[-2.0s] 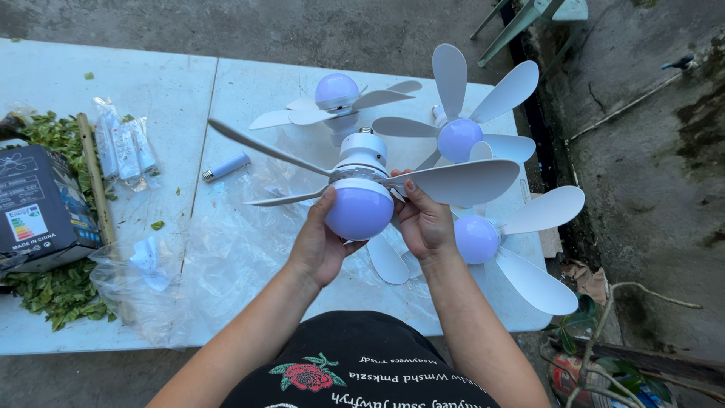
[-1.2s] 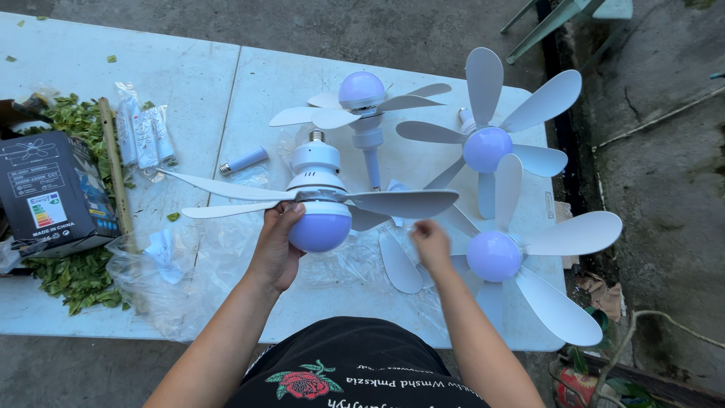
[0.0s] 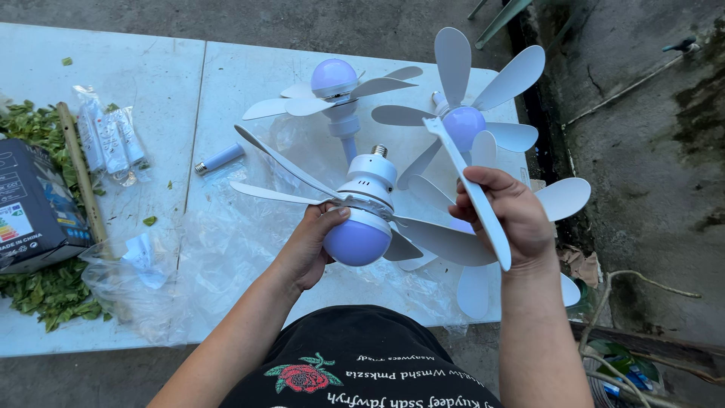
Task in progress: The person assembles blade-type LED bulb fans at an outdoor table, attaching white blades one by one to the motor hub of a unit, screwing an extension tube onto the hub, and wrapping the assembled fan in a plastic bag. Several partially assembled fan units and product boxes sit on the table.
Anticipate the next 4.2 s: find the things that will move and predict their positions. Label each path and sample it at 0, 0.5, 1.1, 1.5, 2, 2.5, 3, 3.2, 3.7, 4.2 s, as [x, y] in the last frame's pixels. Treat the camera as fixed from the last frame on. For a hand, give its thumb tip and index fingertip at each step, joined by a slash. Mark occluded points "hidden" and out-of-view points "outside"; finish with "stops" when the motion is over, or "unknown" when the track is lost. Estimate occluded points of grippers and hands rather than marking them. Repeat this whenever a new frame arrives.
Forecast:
white bulb fan with lavender dome: [362, 213] [376, 218] [381, 218] [389, 217] [394, 216] [397, 217] [401, 210] [402, 207] [393, 203] [386, 203]
white fan blade: [470, 190] [476, 181] [481, 170] [492, 155] [470, 155] [482, 154] [472, 165] [476, 137] [518, 147] [505, 176]
left hand: [342, 210]/[343, 209] [360, 213]/[356, 209] [366, 212]/[360, 212] [372, 212]/[371, 213] [375, 208]/[381, 213] [375, 210]/[387, 210] [379, 208]/[394, 210] [380, 206]/[388, 205] [360, 190]/[383, 194] [361, 187]/[371, 182]
right hand: [481, 204]/[471, 172] [474, 204]/[459, 173] [502, 172]/[461, 149] [474, 149]/[480, 133] [448, 157]/[453, 141] [463, 152]/[464, 143] [448, 164]/[445, 155] [415, 174]/[414, 161] [438, 180]/[422, 174] [425, 191]/[422, 178]

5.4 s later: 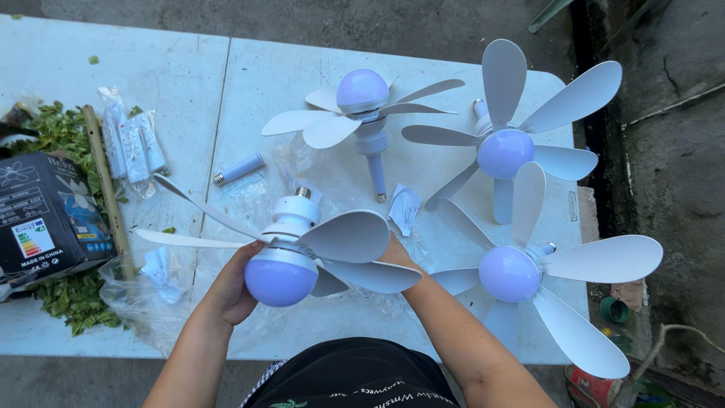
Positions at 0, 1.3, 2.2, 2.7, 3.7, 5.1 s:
white bulb fan with lavender dome: [287, 252] [220, 273] [401, 275] [410, 272] [423, 259] [418, 223]
white fan blade: [346, 237] [209, 263] [447, 371] [475, 372] [406, 324] [414, 305]
lavender socket extension tube: [239, 170] [241, 177] [539, 237] [537, 227] [555, 218] [546, 198]
left hand: [256, 242]/[279, 245] [173, 263]/[213, 260] [387, 244]/[406, 242] [397, 237]/[415, 237] [416, 265]/[416, 222] [431, 266]/[426, 218]
right hand: [347, 259]/[335, 243] [268, 191]/[259, 182] [505, 227]/[501, 193] [500, 205]/[494, 186] [499, 205]/[493, 178] [483, 178]/[493, 173]

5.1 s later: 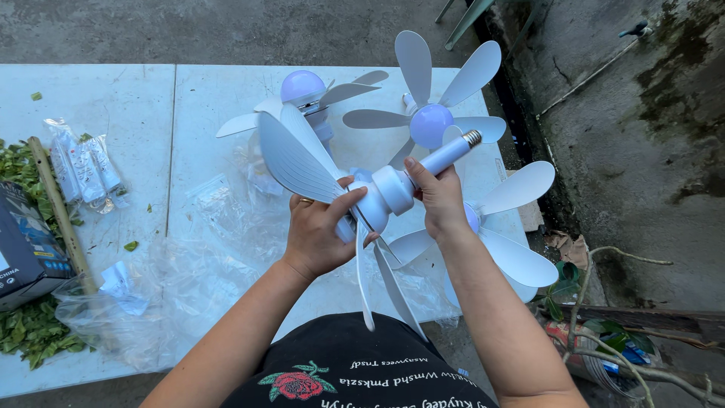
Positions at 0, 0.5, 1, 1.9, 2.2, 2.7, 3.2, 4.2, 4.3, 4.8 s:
white bulb fan with lavender dome: [360, 206] [354, 199] [365, 215] [352, 222] [350, 223] [351, 208] [357, 197] [384, 217] [377, 217] [386, 246]
white fan blade: [364, 274] [357, 287] [308, 260] [289, 253] [295, 261] [289, 229] [310, 230] hidden hidden hidden
lavender socket extension tube: [445, 155] [449, 153] [443, 151] [414, 154] [416, 158] [432, 146] [450, 149] [481, 183] [467, 184] [459, 208]
clear plastic bag: [221, 272] [221, 272] [221, 272] [221, 272] [221, 272] [221, 272] [221, 272] [179, 250] [183, 216] [183, 216]
crumpled white paper slip: [360, 185] [360, 185] [360, 185] [360, 185] [360, 185] hidden hidden hidden hidden [361, 214]
left hand: [374, 238]/[361, 194] [371, 233]/[363, 188] [375, 242]/[354, 196] [365, 249]/[348, 201] [364, 254]/[346, 204] [363, 233]/[350, 187] [366, 240]/[346, 169] [254, 248]/[252, 236] [289, 237]/[283, 230] [354, 226]/[358, 215]
right hand: [410, 161]/[421, 158] [422, 162]/[432, 146] [428, 175]/[430, 144] [392, 181]/[400, 162] [388, 182]/[399, 167] [402, 175]/[403, 159] [417, 164]/[422, 158] [459, 194]/[457, 187] [451, 195]/[446, 188] [453, 219]/[442, 215]

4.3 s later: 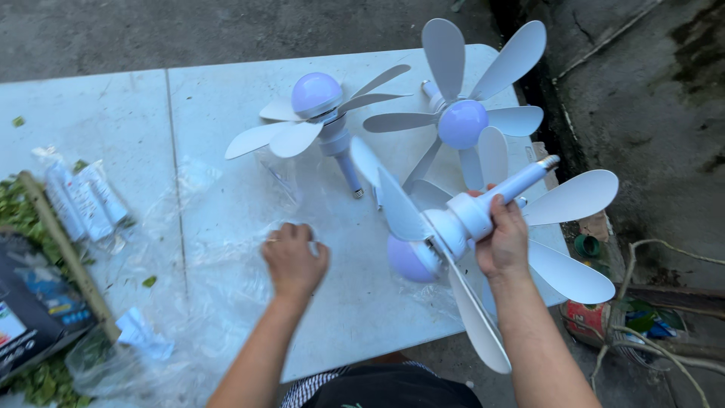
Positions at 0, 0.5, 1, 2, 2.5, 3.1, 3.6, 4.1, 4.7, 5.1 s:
white bulb fan with lavender dome: [436, 240] [448, 270] [381, 267] [386, 248] stops
lavender socket extension tube: [518, 184] [508, 210] [385, 196] [379, 188] hidden hidden hidden hidden hidden hidden
clear plastic bag: [227, 289] [227, 289] [227, 289] [280, 273] [301, 334] [246, 320] [278, 271] [179, 269] [289, 277] [316, 256]
crumpled white paper slip: hidden [386, 210] [267, 254] [316, 194] [316, 194] [316, 194] [322, 194] [194, 234] [332, 231] [372, 212]
clear plastic bag with paper slip: [283, 187] [283, 187] [238, 203] [209, 197] stops
left hand: [316, 248]/[308, 241] [378, 225]/[381, 211] [265, 256]/[260, 243] [290, 294]/[292, 283] [276, 271]/[261, 270] [292, 246]/[291, 213] [336, 225]/[334, 218] [217, 250]/[204, 257] [319, 256]/[333, 231] [237, 327]/[204, 303]
right hand: [499, 196]/[491, 187] [501, 221]/[485, 215] [383, 209]/[379, 219] [447, 308]/[445, 296] [383, 328]/[381, 315] [321, 330]/[317, 308] [341, 318]/[339, 295] [295, 283]/[291, 238] [342, 232]/[340, 227] [369, 207]/[369, 206]

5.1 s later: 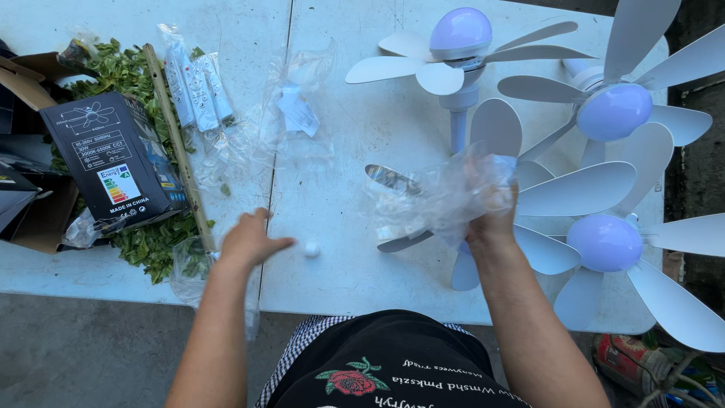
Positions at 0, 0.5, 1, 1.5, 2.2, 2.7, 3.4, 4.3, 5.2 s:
clear plastic bag: [447, 198] [392, 255] [414, 231] [418, 245] [402, 240] [387, 220] [337, 196] [372, 186] [397, 183]
crumpled white paper slip: [496, 170] [399, 208] [441, 186] hidden hidden hidden hidden hidden hidden
clear plastic bag with paper slip: [296, 110] [296, 110] [296, 110] [292, 119] [350, 193] [353, 165] hidden hidden hidden
clear plastic bag with folded leaflet: [210, 283] [210, 283] [210, 283] [210, 283] [210, 283] [210, 283] [210, 283] [210, 283] [408, 178]
small clear plastic wrapper: [232, 153] [232, 153] [232, 153] [232, 153] [232, 153] [232, 153] [232, 153] [349, 173] hidden
left hand: [297, 245]/[272, 215] [356, 204]/[355, 194] [299, 187]/[302, 175] [288, 188]/[286, 184] [320, 172]/[329, 182] [369, 231]/[378, 241] [307, 189]/[308, 180] [300, 206]/[281, 182] [341, 189]/[352, 172]
right hand: [475, 165]/[474, 164] [381, 223]/[384, 169] [416, 192]/[410, 176] [414, 197]/[401, 187] [399, 192]/[381, 182] [398, 175]/[383, 176] [357, 236]/[350, 193] [385, 206]/[365, 187] [395, 198]/[393, 188]

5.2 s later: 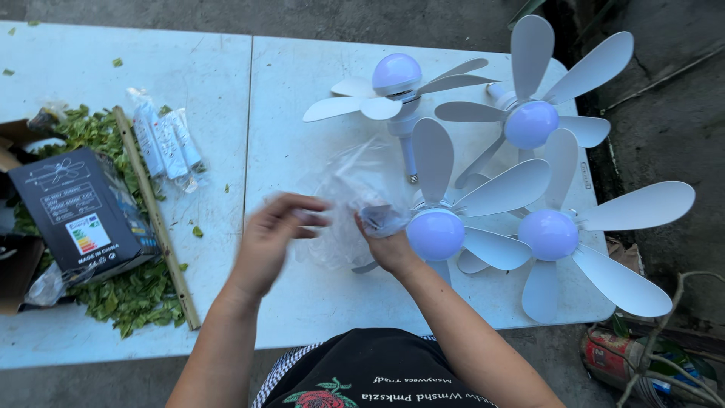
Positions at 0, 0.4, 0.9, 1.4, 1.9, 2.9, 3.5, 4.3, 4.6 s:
white bulb fan with lavender dome: [435, 227] [435, 227] [435, 227] [435, 227] [435, 227] [417, 234] [351, 253] [359, 282] [370, 287]
lavender socket extension tube: hidden hidden hidden hidden hidden [415, 186] [336, 198] [333, 223] [309, 209]
clear plastic bag: [357, 204] [367, 197] [349, 217] [319, 210] [310, 250] [188, 242] stops
clear plastic bag with folded leaflet: [374, 204] [409, 186] hidden hidden hidden hidden hidden hidden hidden
left hand: [304, 211]/[313, 196] [362, 230]/[357, 202] [339, 220]/[343, 222] [298, 214]/[294, 212] [361, 269]/[361, 203] [350, 213]/[353, 215] [336, 277]/[298, 232] [324, 240]/[343, 267] [345, 242]/[361, 243]
right hand: [356, 217]/[355, 210] [383, 199]/[361, 192] [362, 229]/[362, 228] [311, 275]/[306, 229] [350, 259]/[354, 256] [424, 241]/[426, 216] [423, 238]/[421, 217] [387, 266]/[378, 262] [398, 255]/[383, 250]

